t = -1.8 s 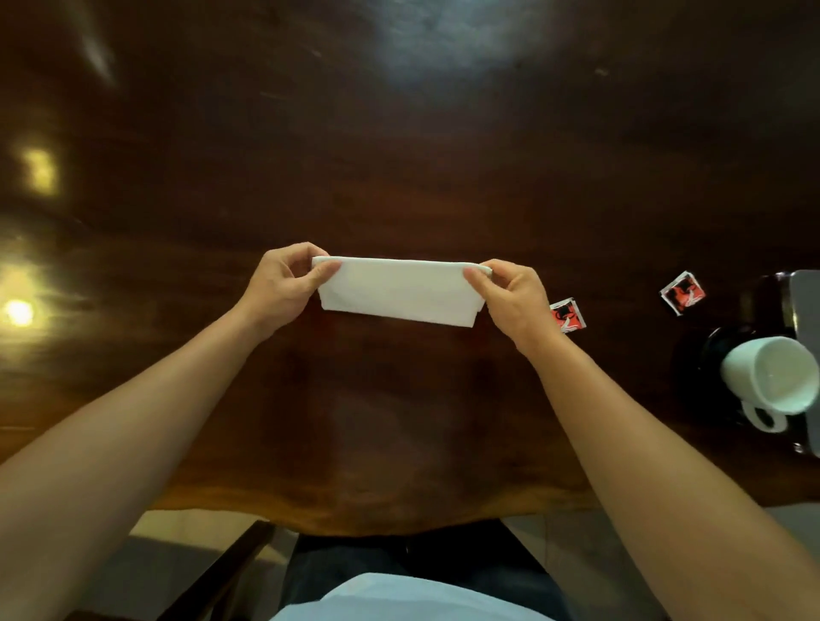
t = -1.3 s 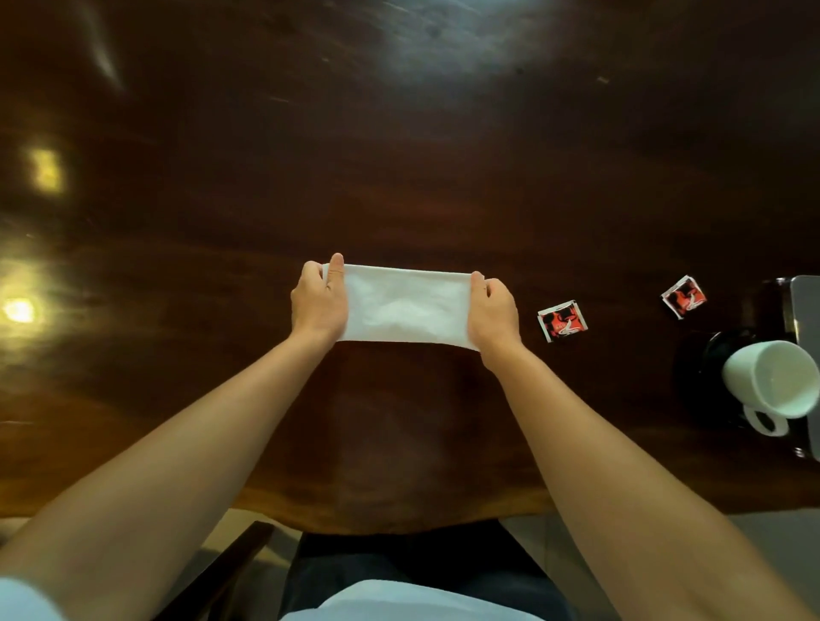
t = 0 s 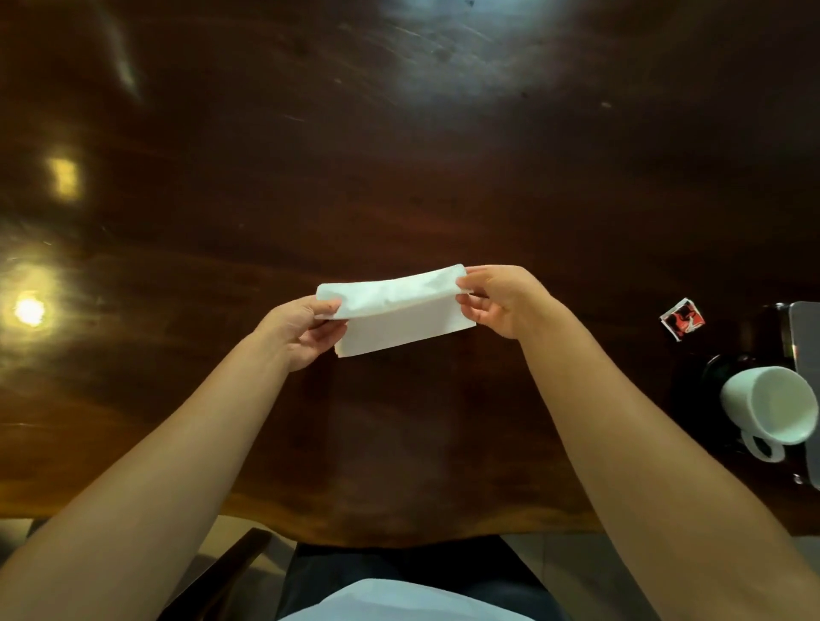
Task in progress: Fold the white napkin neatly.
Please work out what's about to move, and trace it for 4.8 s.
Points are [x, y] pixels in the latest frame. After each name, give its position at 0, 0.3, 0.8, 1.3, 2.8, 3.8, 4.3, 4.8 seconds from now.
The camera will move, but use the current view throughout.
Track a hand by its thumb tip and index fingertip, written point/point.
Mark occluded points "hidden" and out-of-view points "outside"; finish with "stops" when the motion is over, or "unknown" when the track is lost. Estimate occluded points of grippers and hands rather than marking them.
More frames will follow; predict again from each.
white cloth napkin: [397, 310] [399, 306] [406, 301] [398, 302] [424, 314] [424, 344] [429, 351] [432, 348]
left hand: [344, 309]/[339, 303] [353, 325]/[344, 321] [369, 335]/[352, 293] [386, 333]/[366, 287] [442, 376]/[417, 329] [439, 376]/[430, 339] [411, 350]/[408, 323] [426, 368]/[414, 322]
right hand: [457, 290]/[458, 278] [466, 302]/[467, 302] [464, 295]/[474, 277] [387, 314]/[388, 272] [414, 262]/[415, 236] [444, 376]/[435, 371] [447, 345]/[438, 322] [384, 359]/[409, 315]

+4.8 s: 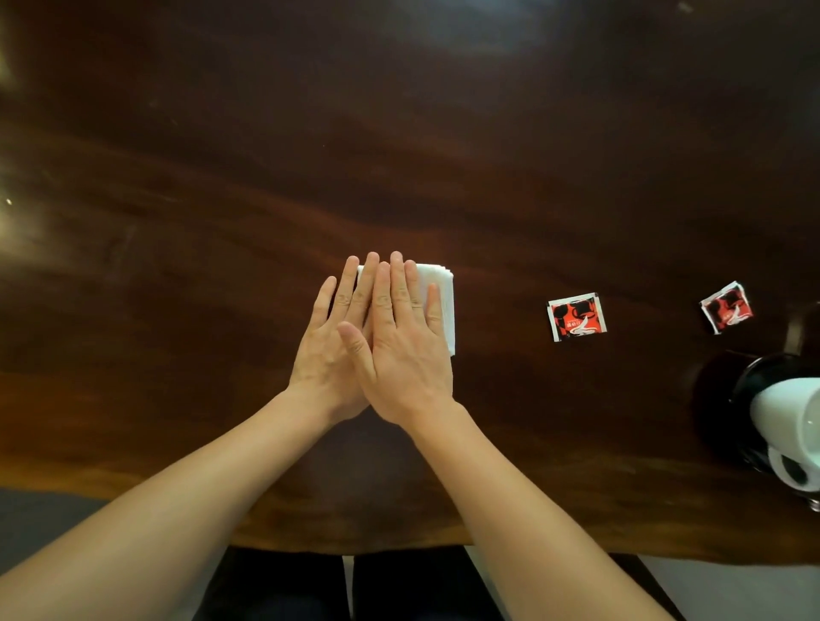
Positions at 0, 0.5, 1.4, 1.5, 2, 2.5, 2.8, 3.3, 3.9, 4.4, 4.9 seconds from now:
left hand: [400, 335]/[390, 273] [409, 357]/[379, 271] [399, 365]/[412, 297] [392, 353]/[407, 319] [395, 327]/[360, 302] [394, 357]/[391, 334] [389, 351]/[390, 325] [401, 332]/[399, 320] [398, 341]/[383, 324] [397, 347]/[385, 326] [398, 350]/[386, 330]
right hand: [343, 319]/[384, 262] [413, 333]/[430, 276] [433, 296]/[449, 247] [442, 307]/[455, 269] [432, 346]/[439, 344] [421, 362]/[431, 353] [426, 364]/[435, 355] [439, 363]/[457, 350] [459, 318]/[477, 306] [432, 328]/[452, 296] [441, 318]/[472, 276]

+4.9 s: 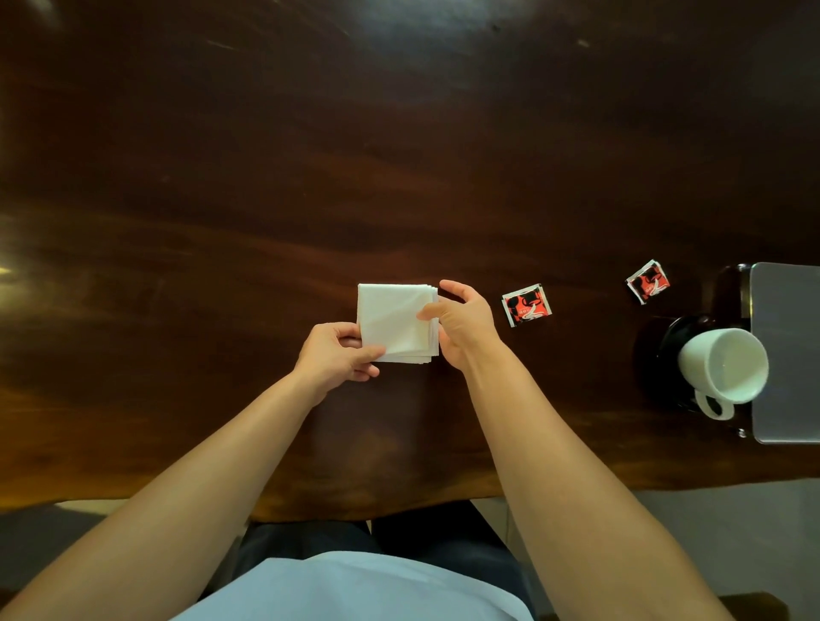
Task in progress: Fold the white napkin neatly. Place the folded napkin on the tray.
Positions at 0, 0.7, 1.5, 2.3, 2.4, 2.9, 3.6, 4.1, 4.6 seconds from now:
white cloth napkin: [396, 323] [396, 325] [396, 327] [388, 328] [386, 330] [391, 342] [397, 463] [713, 537] outside
left hand: [384, 350]/[374, 335] [365, 305]/[347, 285] [360, 329]/[357, 334] [387, 326]/[377, 280] [382, 336]/[366, 284] [380, 321]/[373, 299] [436, 397]/[421, 339] [765, 471]/[698, 474] outside
right hand: [415, 320]/[437, 283] [436, 308]/[446, 272] [416, 331]/[425, 327] [384, 315]/[396, 277] [379, 333]/[399, 285] [403, 323]/[410, 287] [415, 440]/[398, 393] outside/[734, 487] outside

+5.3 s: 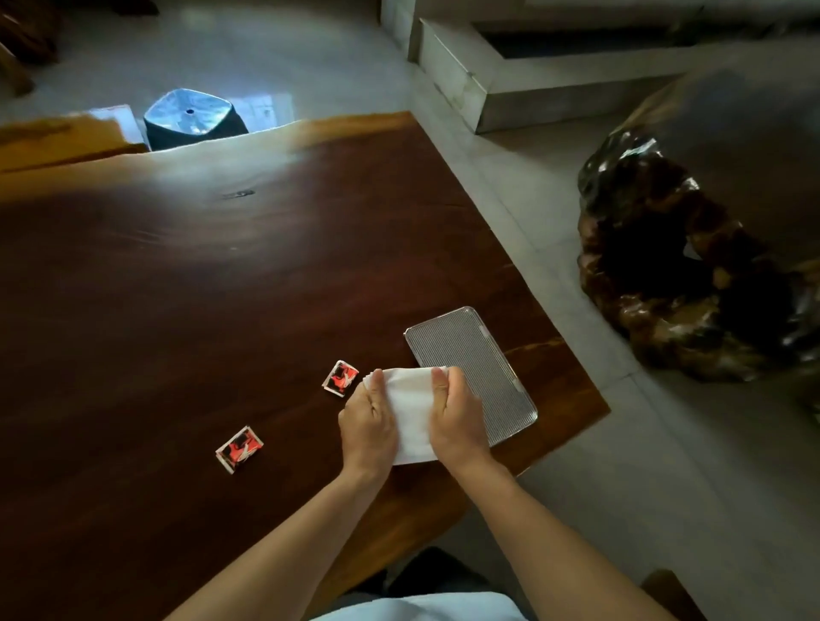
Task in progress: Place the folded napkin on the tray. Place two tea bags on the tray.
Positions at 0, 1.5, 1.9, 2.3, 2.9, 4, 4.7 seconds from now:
white cloth napkin: [410, 414] [451, 334] stops
red and black tea bag: [240, 448] [240, 448] [240, 448] [240, 448] [240, 448] [284, 438] [409, 403]
red and black tea bag: [341, 378] [341, 378] [341, 378] [341, 378] [341, 378] [321, 406] [426, 396]
left hand: [370, 368]/[394, 384] [447, 352]/[434, 345] [443, 351]/[435, 345] [433, 352]/[418, 343] [317, 413]/[310, 411] [286, 442]/[281, 437] [423, 397]/[426, 390]
right hand: [436, 368]/[433, 385] [473, 345]/[464, 334] [476, 349]/[467, 343] [482, 320]/[468, 315] [367, 356]/[358, 354] [329, 402]/[310, 398] [415, 387]/[413, 383]

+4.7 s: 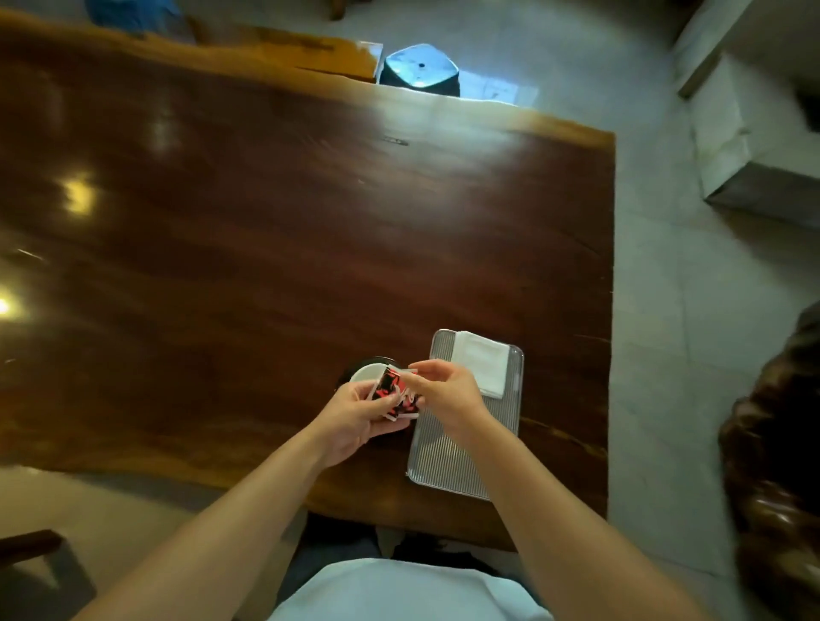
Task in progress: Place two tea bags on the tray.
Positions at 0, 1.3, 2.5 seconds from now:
red and black tea bag: [386, 388] [494, 442] [468, 426]
red and black tea bag: [407, 394] [526, 454] [511, 440]
left hand: [402, 392]/[413, 389] [501, 444]/[507, 441] [466, 428]/[451, 425]
right hand: [402, 378]/[407, 374] [528, 461]/[531, 447] [516, 442]/[524, 442]

